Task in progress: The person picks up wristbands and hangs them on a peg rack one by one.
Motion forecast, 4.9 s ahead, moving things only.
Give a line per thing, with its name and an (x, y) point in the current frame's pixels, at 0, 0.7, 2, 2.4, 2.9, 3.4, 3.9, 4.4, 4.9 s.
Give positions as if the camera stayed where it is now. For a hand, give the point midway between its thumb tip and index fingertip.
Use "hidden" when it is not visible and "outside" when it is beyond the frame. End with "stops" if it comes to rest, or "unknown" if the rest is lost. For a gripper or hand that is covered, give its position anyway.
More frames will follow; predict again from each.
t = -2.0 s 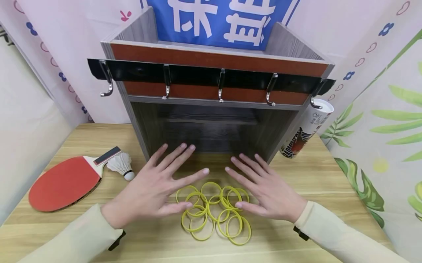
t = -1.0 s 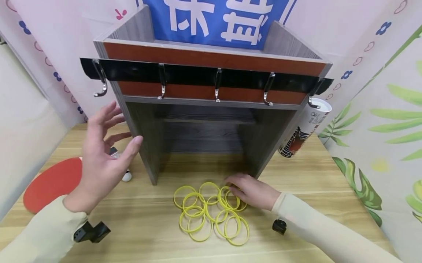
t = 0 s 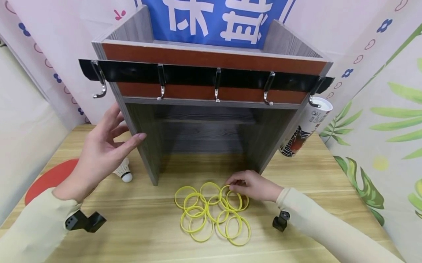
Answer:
yellow wristband: (230, 197) (228, 191) (123, 144) (102, 121) (105, 112) (104, 111) (107, 111) stops
left hand: (131, 118) (132, 117) (129, 121) (131, 123) (131, 122) (129, 123) (133, 129) stops
right hand: (222, 187) (224, 180) (140, 137) (124, 118) (122, 114) (125, 124) (159, 149) (184, 181) (192, 196)

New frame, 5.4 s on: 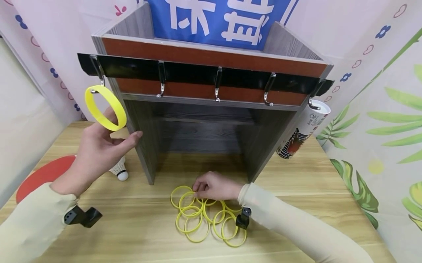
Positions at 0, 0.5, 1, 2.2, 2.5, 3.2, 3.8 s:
yellow wristband: (191, 204) (189, 201) (186, 195) (166, 125) (158, 108) (161, 113) (164, 112)
right hand: (189, 195) (188, 191) (186, 186) (180, 119) (173, 108) (172, 119) (170, 138)

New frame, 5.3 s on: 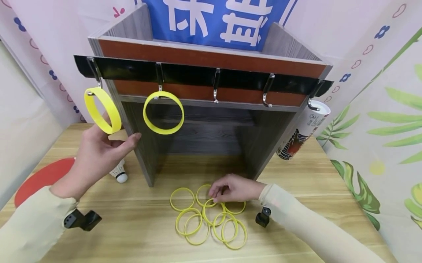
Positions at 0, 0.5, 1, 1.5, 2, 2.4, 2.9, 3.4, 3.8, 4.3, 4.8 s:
yellow wristband: (214, 213) (214, 212) (215, 210) (210, 198) (205, 185) (206, 168) (217, 133) (217, 120) (216, 121) (211, 112) (207, 116)
right hand: (206, 200) (205, 200) (206, 197) (207, 188) (207, 173) (211, 157) (227, 126) (230, 112) (229, 113) (224, 109) (214, 123)

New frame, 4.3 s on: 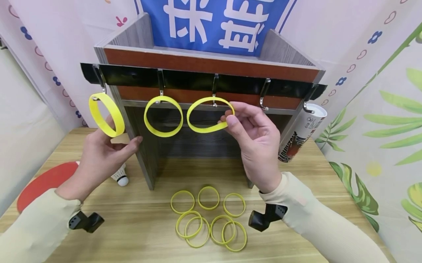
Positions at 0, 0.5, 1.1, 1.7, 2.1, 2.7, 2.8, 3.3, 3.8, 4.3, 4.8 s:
yellow wristband: (222, 229) (222, 229) (222, 229) (222, 229) (222, 229) (223, 230) (223, 229) (225, 228) (227, 225) (230, 201) (242, 167)
right hand: (223, 112) (213, 126) (206, 158) (213, 214) (212, 219) (212, 218) (213, 217) (216, 216) (222, 213) (229, 191) (248, 158)

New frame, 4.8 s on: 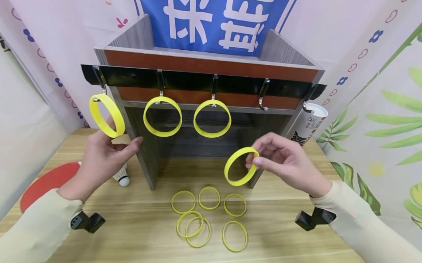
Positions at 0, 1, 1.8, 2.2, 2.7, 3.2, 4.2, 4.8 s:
yellow wristband: (241, 167) (257, 121) stops
right hand: (248, 158) (265, 123) (250, 135) (232, 164) (225, 215) (224, 223) stops

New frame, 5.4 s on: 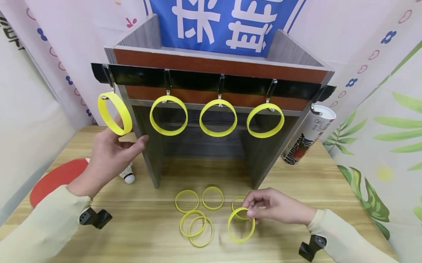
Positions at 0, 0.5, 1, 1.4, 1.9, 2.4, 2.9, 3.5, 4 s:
yellow wristband: (241, 225) (262, 190) (292, 158) (317, 125) (306, 124) (302, 125) (306, 124) stops
right hand: (241, 212) (266, 179) (300, 151) (328, 124) (315, 127) (307, 131) (291, 145) (259, 191) (246, 201)

